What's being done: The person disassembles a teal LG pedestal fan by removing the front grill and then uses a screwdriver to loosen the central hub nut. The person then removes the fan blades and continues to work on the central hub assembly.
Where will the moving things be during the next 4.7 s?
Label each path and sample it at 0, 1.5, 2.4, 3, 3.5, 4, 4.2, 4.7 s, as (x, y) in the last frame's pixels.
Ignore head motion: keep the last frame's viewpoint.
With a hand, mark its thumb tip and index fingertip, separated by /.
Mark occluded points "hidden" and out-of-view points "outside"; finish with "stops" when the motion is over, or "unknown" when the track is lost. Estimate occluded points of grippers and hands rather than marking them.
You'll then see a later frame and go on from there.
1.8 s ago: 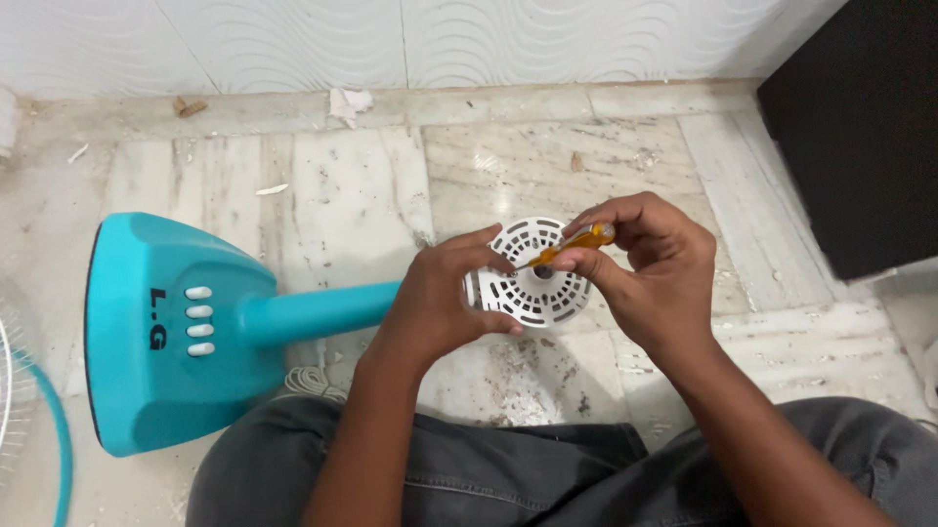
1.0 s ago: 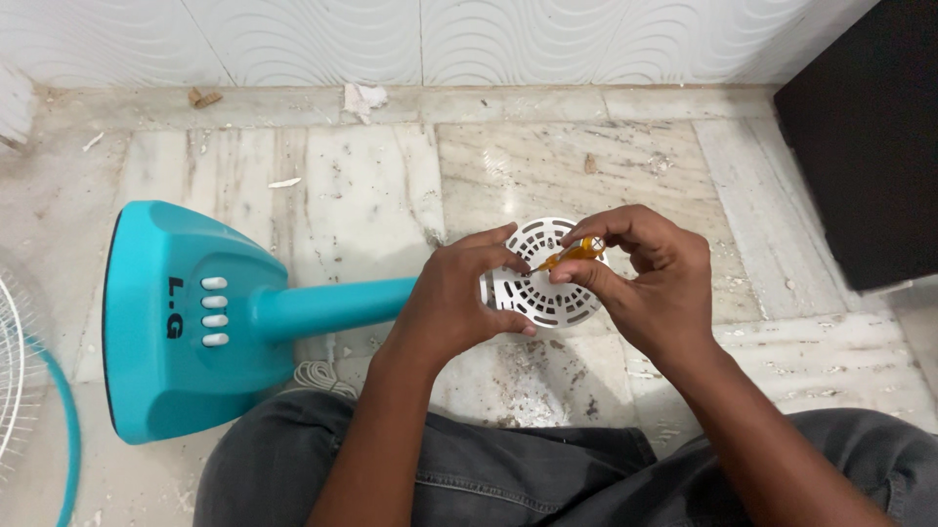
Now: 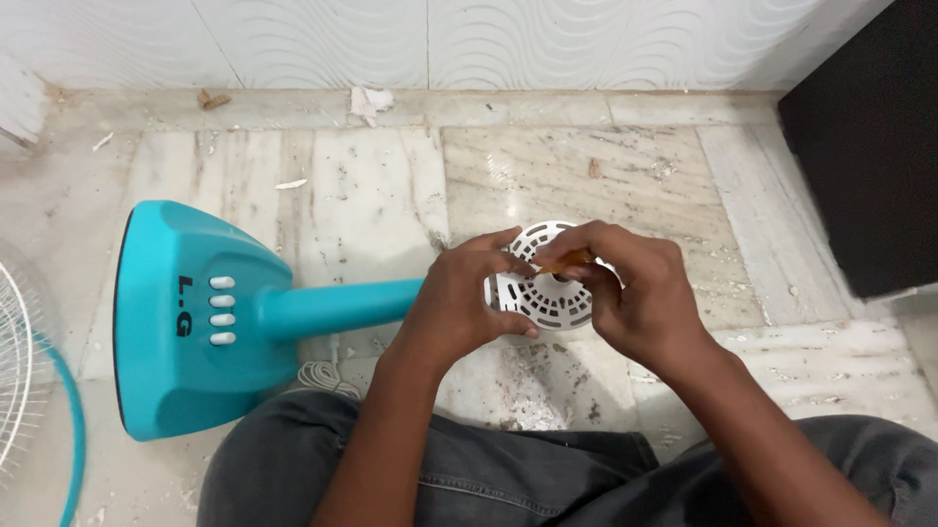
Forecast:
right hand: (572, 262)/(550, 248) (546, 276)/(551, 233) (578, 256)/(558, 223) (560, 270)/(555, 229) (549, 274)/(554, 229) (558, 259)/(559, 227) (579, 248)/(561, 211) (564, 263)/(561, 220)

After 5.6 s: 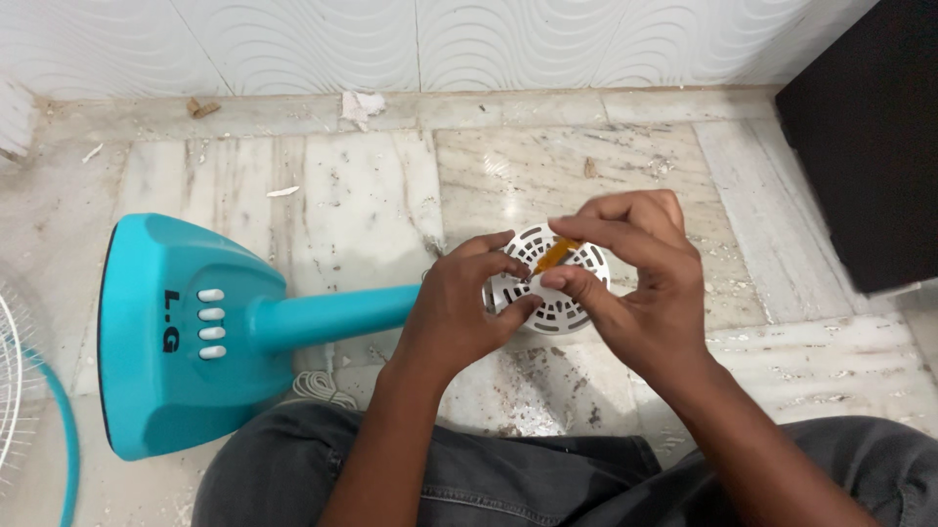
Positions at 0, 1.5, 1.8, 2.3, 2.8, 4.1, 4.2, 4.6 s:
yellow-handled screwdriver: (557, 253) (575, 247) (564, 255) (559, 257) (556, 256) (559, 253) (555, 257) (552, 252)
left hand: (534, 306)/(522, 278) (527, 280)/(516, 269) (534, 306)/(518, 278) (539, 309)/(518, 281) (541, 310)/(519, 280) (540, 304)/(521, 280) stops
right hand: (543, 273)/(548, 223) (584, 243)/(599, 209) (574, 254)/(583, 222) (566, 259)/(573, 225) (572, 256)/(559, 229) (575, 262)/(560, 228) (551, 268)/(550, 229) (565, 261)/(553, 223)

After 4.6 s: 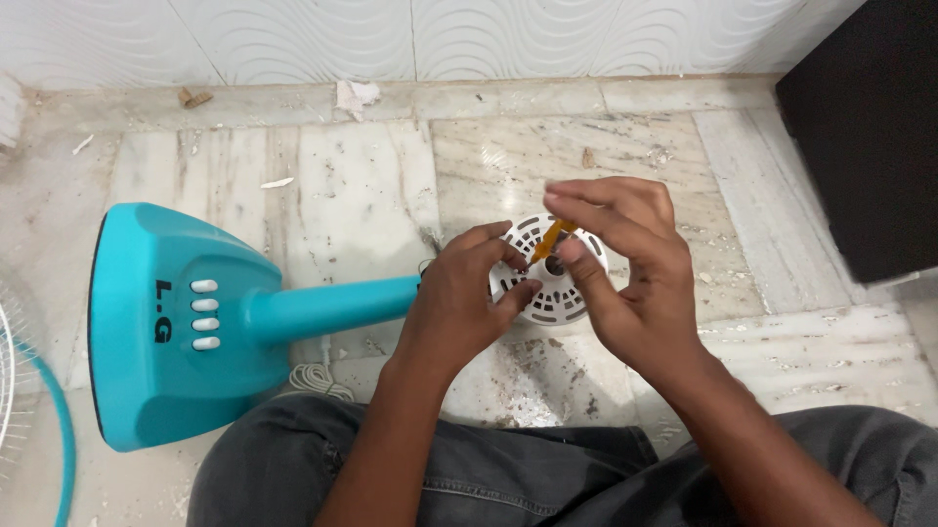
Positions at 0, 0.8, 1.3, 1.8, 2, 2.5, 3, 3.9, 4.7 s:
yellow-handled screwdriver: (550, 240) (549, 243) (552, 244) (566, 235) (565, 233) (571, 227) (598, 222) (646, 205) (592, 258)
left hand: (535, 291)/(517, 269) (534, 288)/(518, 270) (528, 285)/(517, 270) (524, 270)/(513, 258) (524, 266)/(511, 257) (510, 274)/(507, 253) (516, 273)/(511, 264) (514, 249)/(501, 249) (523, 247)/(515, 251)
right hand: (563, 249)/(550, 210) (575, 241)/(541, 216) (568, 257)/(531, 207) (570, 235)/(578, 189) (572, 234)/(580, 189) (575, 231)/(585, 186) (617, 213)/(636, 170) (687, 189)/(709, 161) (533, 268)/(544, 238)

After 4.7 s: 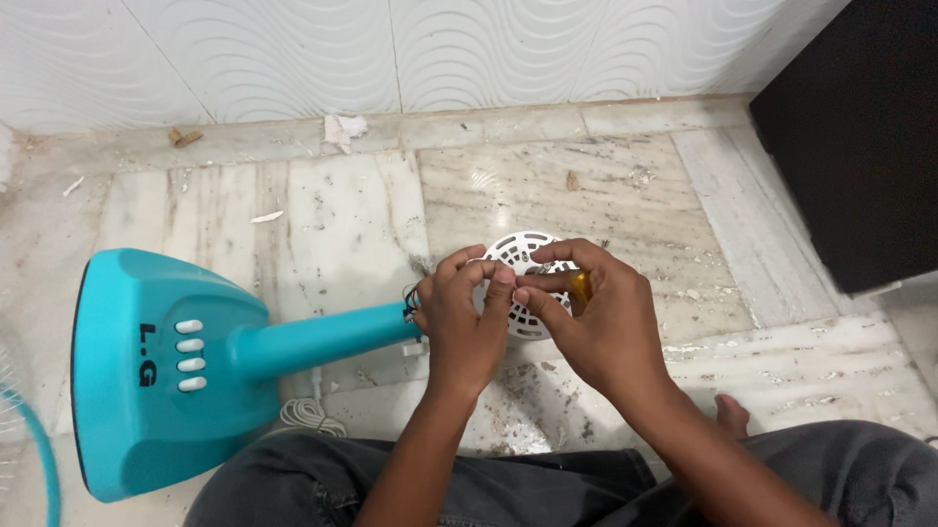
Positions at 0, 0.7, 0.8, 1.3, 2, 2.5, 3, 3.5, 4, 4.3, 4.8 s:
yellow-handled screwdriver: (577, 284) (602, 272) (647, 246) (665, 229) (644, 235) (636, 225) (604, 239) (583, 250) stops
small metal screw: (514, 284) (546, 284) (588, 256) (634, 242) (609, 244) (607, 248) hidden hidden hidden hidden hidden
left hand: (511, 273)/(504, 277) (522, 278)/(500, 273) (516, 287)/(500, 268) (518, 292)/(521, 273) (517, 286)/(523, 268) (525, 315)/(518, 258) (547, 379)/(528, 273) stops
right hand: (521, 295)/(530, 265) (566, 307)/(551, 275) (595, 262)/(587, 254) (641, 241)/(633, 235) (615, 242)/(623, 242) (635, 202)/(634, 193) (599, 239)/(615, 212) (566, 255)/(588, 234) (562, 260)/(582, 233) stops

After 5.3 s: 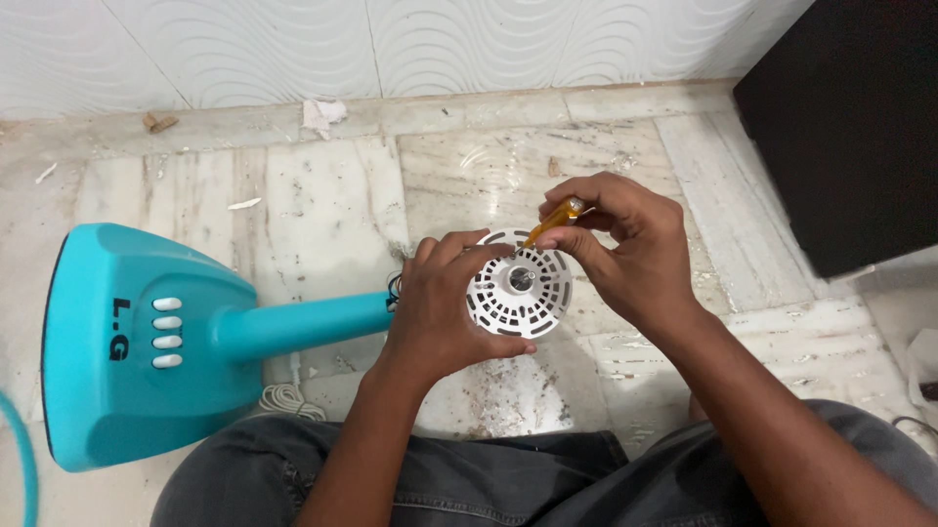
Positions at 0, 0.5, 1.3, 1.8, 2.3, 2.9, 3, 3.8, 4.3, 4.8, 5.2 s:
yellow-handled screwdriver: (548, 224) (541, 230) (531, 235) (529, 242) (539, 234) (532, 238) (539, 230) (524, 236) (538, 227) stops
right hand: (539, 238)/(544, 199) (526, 241)/(533, 206) (519, 244)/(520, 215) (548, 236)/(529, 233) (513, 250)/(513, 214) (537, 236)/(517, 223) (550, 222)/(542, 190) (535, 238)/(511, 214) (525, 235)/(526, 207) (527, 245)/(518, 200) (546, 221)/(533, 194)

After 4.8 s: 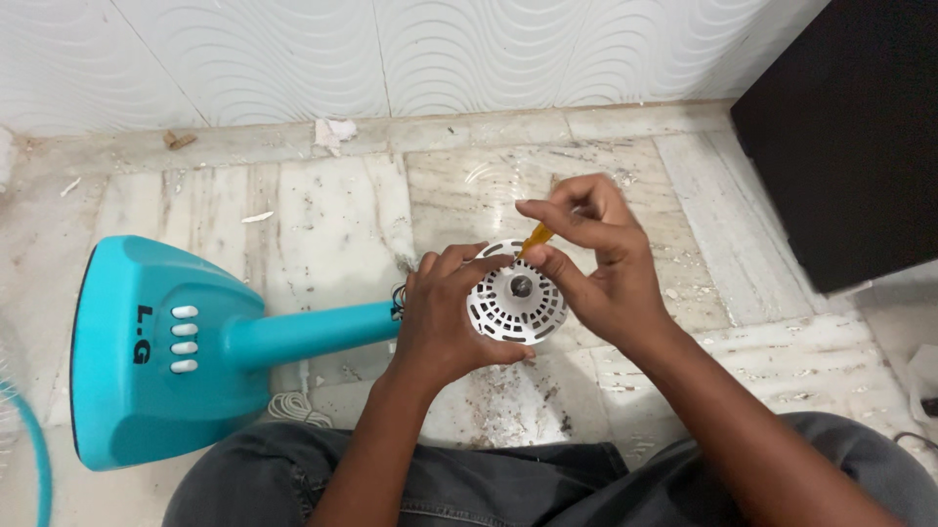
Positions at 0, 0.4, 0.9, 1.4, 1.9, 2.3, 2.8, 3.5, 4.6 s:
right hand: (528, 257)/(520, 215) (547, 234)/(535, 208) (536, 246)/(544, 201) (524, 269)/(528, 214) (549, 230)/(531, 194) (532, 247)/(536, 198) (525, 262)/(525, 212) (525, 246)/(525, 215) (531, 253)/(523, 213)

